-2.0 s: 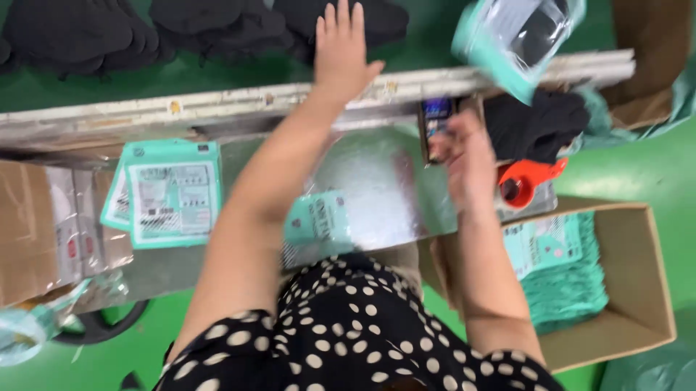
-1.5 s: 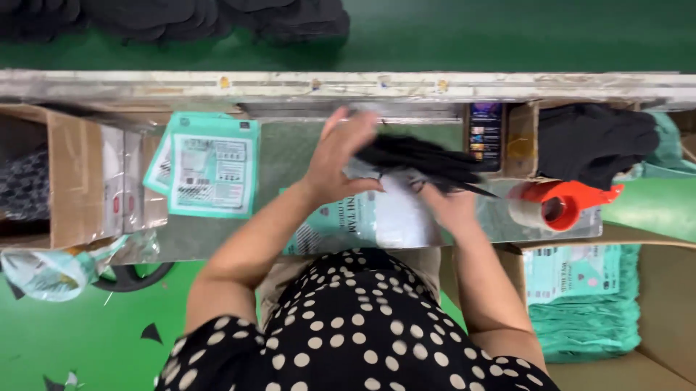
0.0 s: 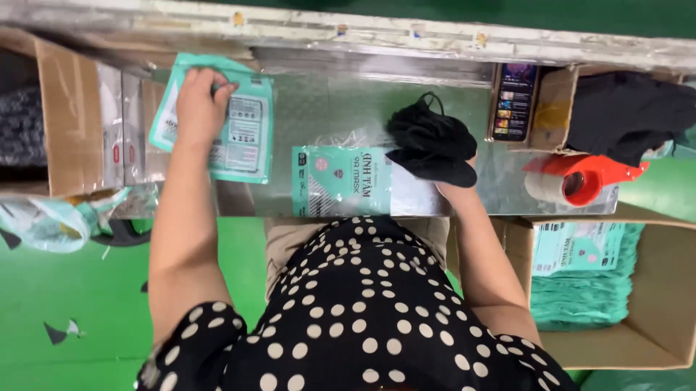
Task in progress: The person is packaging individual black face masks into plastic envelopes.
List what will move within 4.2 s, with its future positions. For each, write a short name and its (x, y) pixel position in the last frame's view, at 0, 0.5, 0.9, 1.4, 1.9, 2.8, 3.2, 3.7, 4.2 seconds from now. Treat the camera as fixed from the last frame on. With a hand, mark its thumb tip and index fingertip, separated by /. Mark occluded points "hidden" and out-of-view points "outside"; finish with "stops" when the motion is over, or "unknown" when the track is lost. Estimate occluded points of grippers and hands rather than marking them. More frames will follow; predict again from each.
stack of black face masks: (433, 141) (440, 135) (418, 147) (389, 164) (361, 191) outside outside hidden hidden
teal plastic mask envelope: (231, 125) (351, 129) (334, 148) (343, 172) (361, 186) outside outside hidden hidden
teal plastic mask envelope: (167, 114) (167, 114) (167, 114) (167, 114) (167, 114) (167, 114) (167, 114) (167, 114) (187, 133)
stack of black face masks: outside outside outside outside outside outside (443, 138) (386, 148) (368, 151)
left hand: (234, 87)/(222, 86) (366, 169)/(376, 164) (383, 152)/(374, 108) (382, 130)/(382, 127) (383, 160)/(379, 155) outside (397, 157)/(416, 110) (326, 130)/(335, 113) (229, 89)/(213, 78)
right hand: (422, 155)/(421, 137) (426, 155)/(429, 138) (394, 171)/(391, 158) (382, 179)/(377, 168) (399, 163)/(404, 151) (466, 142)/(461, 131) (430, 160)/(454, 123) (397, 156)/(400, 141) (390, 155)/(394, 133)

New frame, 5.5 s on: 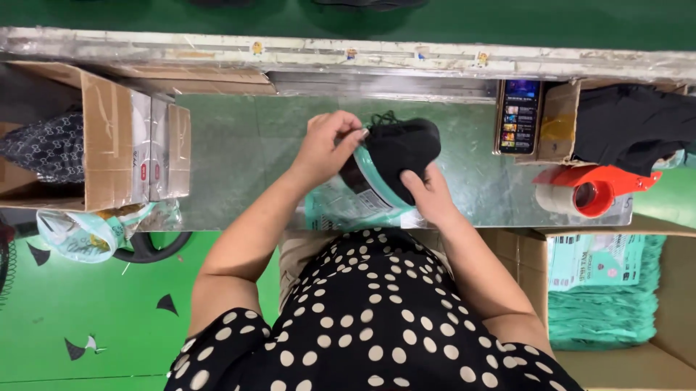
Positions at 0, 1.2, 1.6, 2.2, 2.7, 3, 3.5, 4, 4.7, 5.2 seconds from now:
teal plastic mask envelope: (361, 185) (434, 167) hidden hidden hidden hidden hidden hidden hidden hidden
stack of black face masks: (397, 154) (430, 171) hidden hidden hidden hidden hidden hidden hidden hidden
stack of teal plastic envelopes: hidden (612, 252) (612, 252) (570, 251) (448, 164) (378, 140) (308, 154) (273, 131) (248, 140) (248, 140)
left hand: (363, 136)/(358, 126) (400, 142)/(402, 134) (393, 141)/(404, 111) (416, 169)/(426, 150) (398, 95)/(446, 127) (361, 157)/(371, 146) (275, 149)/(291, 145) (243, 104)/(214, 84) (42, 224)/(10, 229) (327, 159)/(323, 138)
right hand: (403, 174)/(397, 160) (418, 157)/(429, 159) (628, 171)/(631, 160) (583, 269)/(574, 266) (537, 230)/(554, 217) (428, 197)/(405, 170) (343, 202)/(341, 197) (347, 180)/(334, 177) (329, 205)/(300, 179) (404, 311)/(342, 291)

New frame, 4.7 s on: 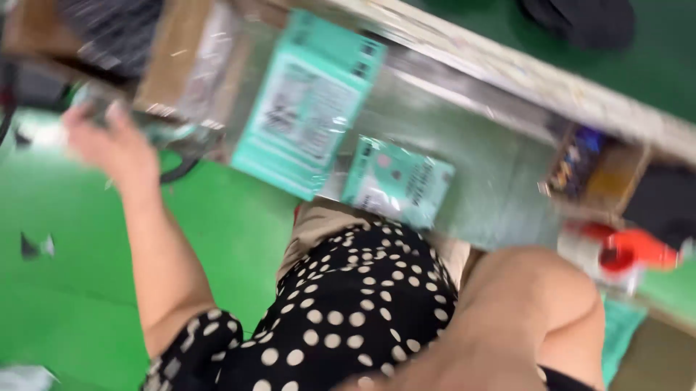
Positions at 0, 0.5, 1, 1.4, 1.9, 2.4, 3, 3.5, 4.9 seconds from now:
stack of black face masks: (579, 20) (579, 20) (579, 20) (608, 78) (498, 187) (457, 194) (494, 199) (490, 194) (488, 207)
teal plastic mask envelope: (302, 117) (302, 117) (302, 117) (302, 117) (302, 117) (302, 117) (361, 118) (421, 184) (444, 184)
left hand: (117, 115)/(87, 106) (400, 176)/(409, 156) (453, 225)/(459, 210) (455, 225)/(460, 209) (436, 171)/(466, 162) (413, 153)/(437, 136) (390, 135)/(394, 133) (453, 189)/(463, 166) (478, 185)/(481, 164)
right hand: (444, 249)/(428, 213) outside/(467, 356) (603, 124)/(630, 95) (590, 77)/(642, 54) (513, 215)/(557, 168) (458, 185)/(468, 159) (458, 202)/(471, 184) (445, 201)/(448, 190) (481, 194)/(485, 183)

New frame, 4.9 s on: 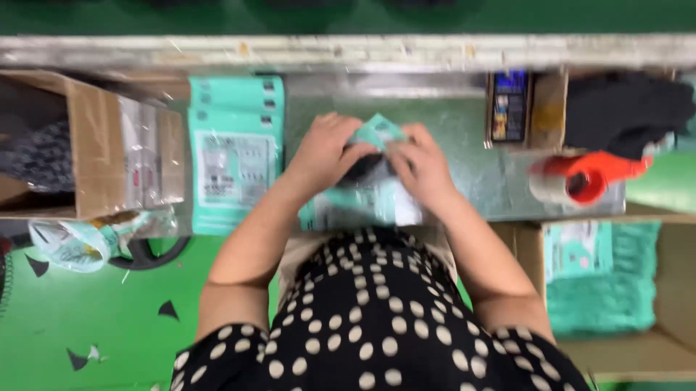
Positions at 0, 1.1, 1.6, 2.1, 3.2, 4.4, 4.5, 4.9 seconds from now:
stack of black face masks: (364, 168) (372, 174) (413, 156) (637, 38) hidden hidden hidden hidden
teal plastic mask envelope: (370, 157) (374, 165) (420, 164) (602, 46) hidden hidden hidden hidden
stack of black face masks: hidden hidden hidden outside (408, 146) (375, 152) (375, 151) (391, 141)
left hand: (373, 148)/(366, 128) (377, 144)/(371, 143) (418, 148)/(414, 142) (434, 16)/outside (313, 197)/(322, 164) (205, 219)/(202, 198) (203, 217)/(201, 196) (187, 191)/(188, 174)
right hand: (390, 153)/(386, 142) (394, 160)/(394, 147) (428, 155)/(429, 145) (571, 120)/(560, 102) (395, 163)/(397, 139) (376, 168)/(367, 149) (374, 168)/(372, 148) (385, 158)/(387, 138)

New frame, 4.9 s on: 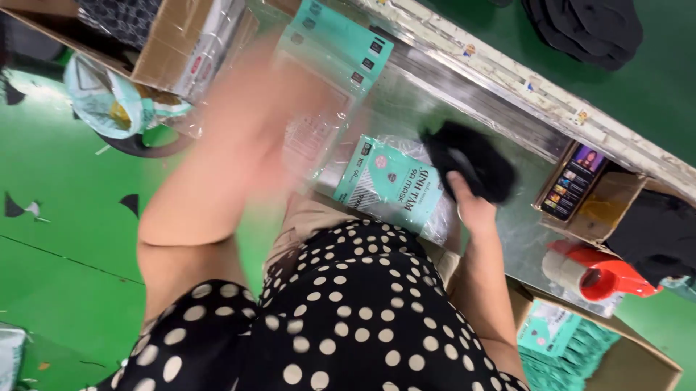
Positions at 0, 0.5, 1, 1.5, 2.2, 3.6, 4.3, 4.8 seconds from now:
stack of black face masks: (470, 161) (458, 168) (452, 173) (392, 203) (409, 194) hidden hidden hidden
teal plastic mask envelope: (318, 106) (305, 123) (370, 130) (385, 184) (417, 192) outside outside hidden
teal plastic mask envelope: hidden hidden (447, 105) (447, 105) (447, 105) (447, 105) (445, 128) (441, 128)
stack of black face masks: (582, 29) (582, 29) (582, 29) (582, 29) (582, 29) (559, 201) (516, 195) (516, 199)
left hand: (316, 127)/(325, 111) (323, 94)/(317, 85) (405, 180)/(418, 178) (437, 174)/(438, 168) (432, 170)/(433, 162) (504, 171)/(553, 175) (459, 143)/(478, 133) (457, 143)/(466, 149)
right hand: (452, 174)/(463, 156) (439, 184)/(446, 164) (426, 181)/(423, 177) (401, 206)/(404, 199) (426, 174)/(428, 166) (552, 191)/(583, 175) (479, 200)/(493, 185) (486, 204)/(497, 194)

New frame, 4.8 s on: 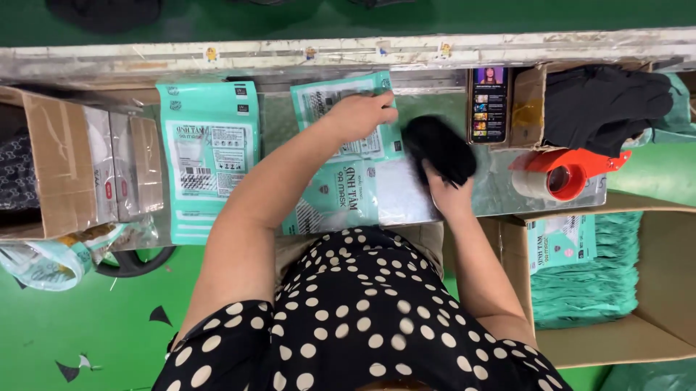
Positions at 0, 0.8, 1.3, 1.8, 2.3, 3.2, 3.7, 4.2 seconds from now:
teal plastic mask envelope: (346, 117) (354, 125) (361, 165) (381, 155) (384, 171) outside stops
stack of black face masks: (439, 150) (441, 145) (407, 151) (373, 166) (380, 175) outside hidden hidden
stack of black face masks: hidden hidden hidden hidden hidden outside (378, 151) (390, 157)
left hand: (375, 120)/(387, 121) (380, 169)/(386, 166) (387, 131)/(388, 134) (389, 129)/(384, 112) (393, 154)/(388, 149) outside (363, 169)/(360, 110) (292, 142)/(297, 132)
right hand: (426, 163)/(432, 149) (417, 158)/(421, 144) (397, 173)/(395, 154) (407, 161)/(412, 155) (394, 151)/(393, 145) (438, 150)/(432, 138) (378, 177)/(398, 126) (404, 156)/(395, 142)

